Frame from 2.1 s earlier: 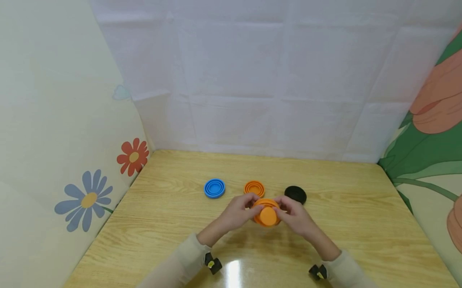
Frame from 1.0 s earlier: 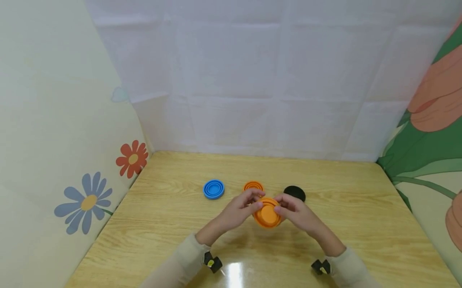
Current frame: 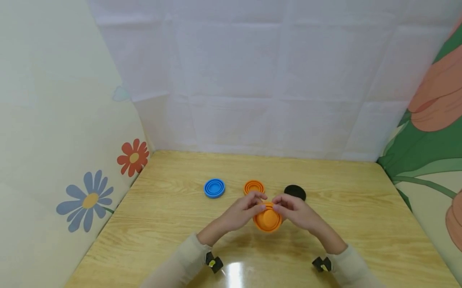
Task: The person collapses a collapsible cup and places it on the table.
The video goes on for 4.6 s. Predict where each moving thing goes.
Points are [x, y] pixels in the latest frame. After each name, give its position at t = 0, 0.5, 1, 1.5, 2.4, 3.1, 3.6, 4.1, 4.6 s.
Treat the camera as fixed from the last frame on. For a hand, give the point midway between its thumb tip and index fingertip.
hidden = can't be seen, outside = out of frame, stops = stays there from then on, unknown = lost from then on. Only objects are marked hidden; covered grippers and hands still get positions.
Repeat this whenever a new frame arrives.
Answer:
orange collapsible cup: [268, 218] [267, 207] [267, 216] [269, 215] [268, 219] [268, 222] [269, 222] [269, 219] [270, 215]

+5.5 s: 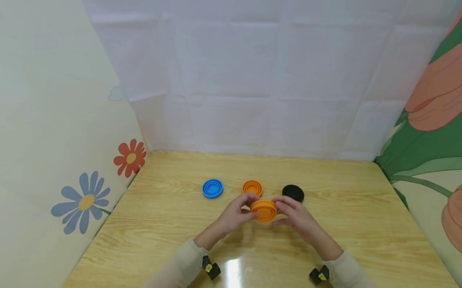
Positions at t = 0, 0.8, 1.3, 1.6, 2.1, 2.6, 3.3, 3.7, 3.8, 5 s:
orange collapsible cup: [263, 211] [268, 208] [271, 209] [270, 210] [266, 214] [265, 214] [269, 211] [268, 210] [268, 210] [295, 203]
left hand: [245, 205] [248, 210] [252, 213] [252, 217] [246, 222] [243, 221] [244, 203] [245, 202] [245, 202] [272, 194]
right hand: [257, 201] [260, 201] [261, 201] [259, 201] [256, 205] [255, 205] [261, 202] [260, 201] [260, 201] [285, 195]

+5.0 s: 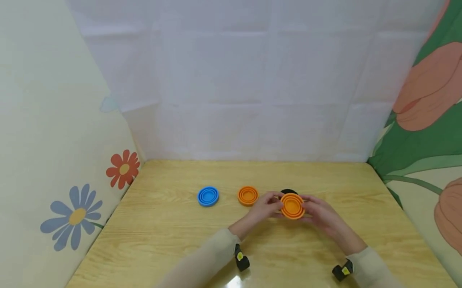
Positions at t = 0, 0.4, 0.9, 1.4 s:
orange collapsible cup: [292, 206] [306, 203] [320, 200] [327, 197]
left hand: [269, 199] [283, 197] [295, 193] [302, 192]
right hand: [282, 199] [296, 196] [307, 192] [312, 190]

